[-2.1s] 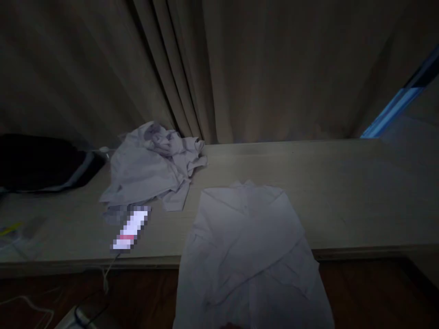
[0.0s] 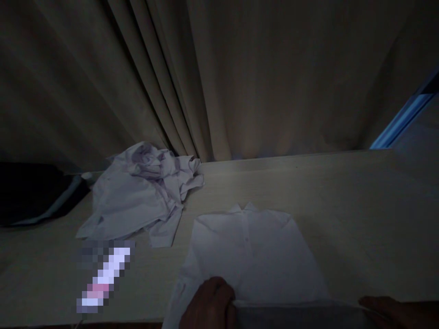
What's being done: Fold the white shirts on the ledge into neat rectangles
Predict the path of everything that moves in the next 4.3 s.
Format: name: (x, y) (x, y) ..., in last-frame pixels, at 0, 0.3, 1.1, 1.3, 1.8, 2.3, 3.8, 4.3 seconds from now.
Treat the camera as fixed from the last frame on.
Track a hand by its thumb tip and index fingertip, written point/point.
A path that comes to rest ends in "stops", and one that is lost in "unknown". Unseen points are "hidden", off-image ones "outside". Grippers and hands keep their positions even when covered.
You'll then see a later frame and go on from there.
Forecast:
white collared shirt: hidden (258, 262) (257, 242) (251, 247) (244, 243) stops

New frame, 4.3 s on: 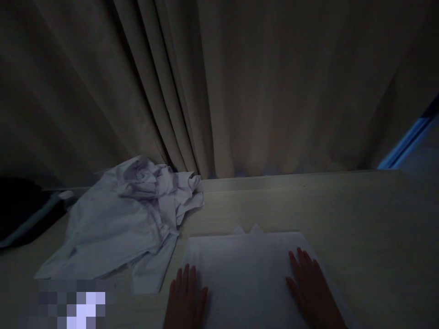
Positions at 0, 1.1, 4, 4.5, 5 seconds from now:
white collared shirt: (248, 283) (248, 283) (248, 283) (247, 276) (247, 270)
left hand: (202, 291)/(196, 268) outside/(201, 309) (304, 250)/(293, 250) unknown
right hand: (287, 280)/(290, 255) (299, 326)/(297, 299) unknown

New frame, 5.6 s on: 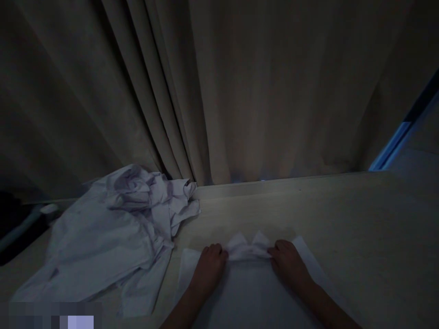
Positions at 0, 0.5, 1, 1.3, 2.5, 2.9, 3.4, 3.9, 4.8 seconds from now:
white collared shirt: (248, 288) (252, 296) (250, 285) (246, 282) (249, 280) (248, 281) (247, 282) (247, 281) (250, 273)
left hand: (223, 261)/(226, 260) (219, 288)/(223, 287) (231, 255)/(235, 245) (233, 242)/(231, 231) (236, 254)/(239, 243) (235, 254)/(238, 240) (234, 260)/(238, 247) (237, 262)/(237, 247) (244, 245)/(246, 236)
right hand: (276, 257)/(268, 254) (289, 275)/(279, 270) (266, 254)/(259, 243) (256, 243)/(259, 230) (262, 248)/(256, 238) (255, 254)/(251, 233) (260, 279)/(250, 260) (258, 275)/(250, 267) (260, 240)/(260, 229)

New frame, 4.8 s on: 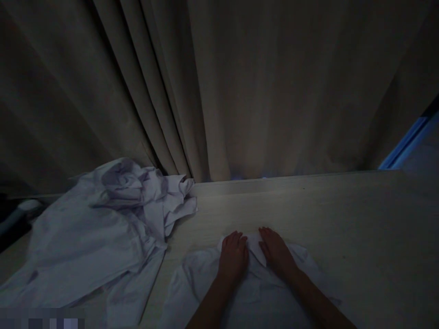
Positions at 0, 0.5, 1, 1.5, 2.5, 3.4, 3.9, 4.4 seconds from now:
white collared shirt: (250, 288) (260, 282) (265, 279) (254, 280) (243, 287) (243, 287) (243, 287) (278, 287)
left hand: (243, 248)/(246, 238) (254, 244)/(251, 244) (255, 244)/(252, 247) (231, 253)/(231, 244) (237, 261)/(240, 245) (238, 254)/(232, 237) (256, 259)/(257, 244) (272, 264)/(267, 241)
right hand: (261, 242)/(261, 230) (270, 239)/(270, 228) (290, 241)/(295, 247) (257, 247)/(258, 234) (246, 262)/(244, 242) (246, 248)/(251, 231) (294, 255)/(298, 238) (313, 254)/(302, 252)

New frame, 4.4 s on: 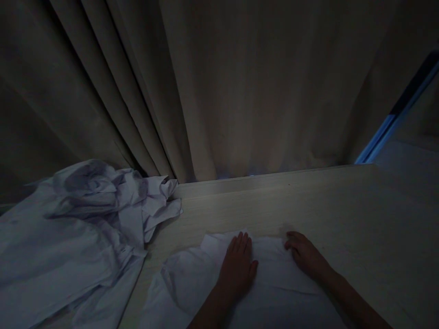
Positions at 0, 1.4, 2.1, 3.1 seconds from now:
white collared shirt: (255, 291) (247, 298) (247, 298) (229, 298)
left hand: (256, 263)/(252, 241) (261, 265)/(251, 239) (193, 279)/(191, 259) (135, 316)/(156, 301)
right hand: (296, 250)/(287, 248) (269, 253)/(267, 236) (242, 267)/(235, 248) (306, 287)/(291, 275)

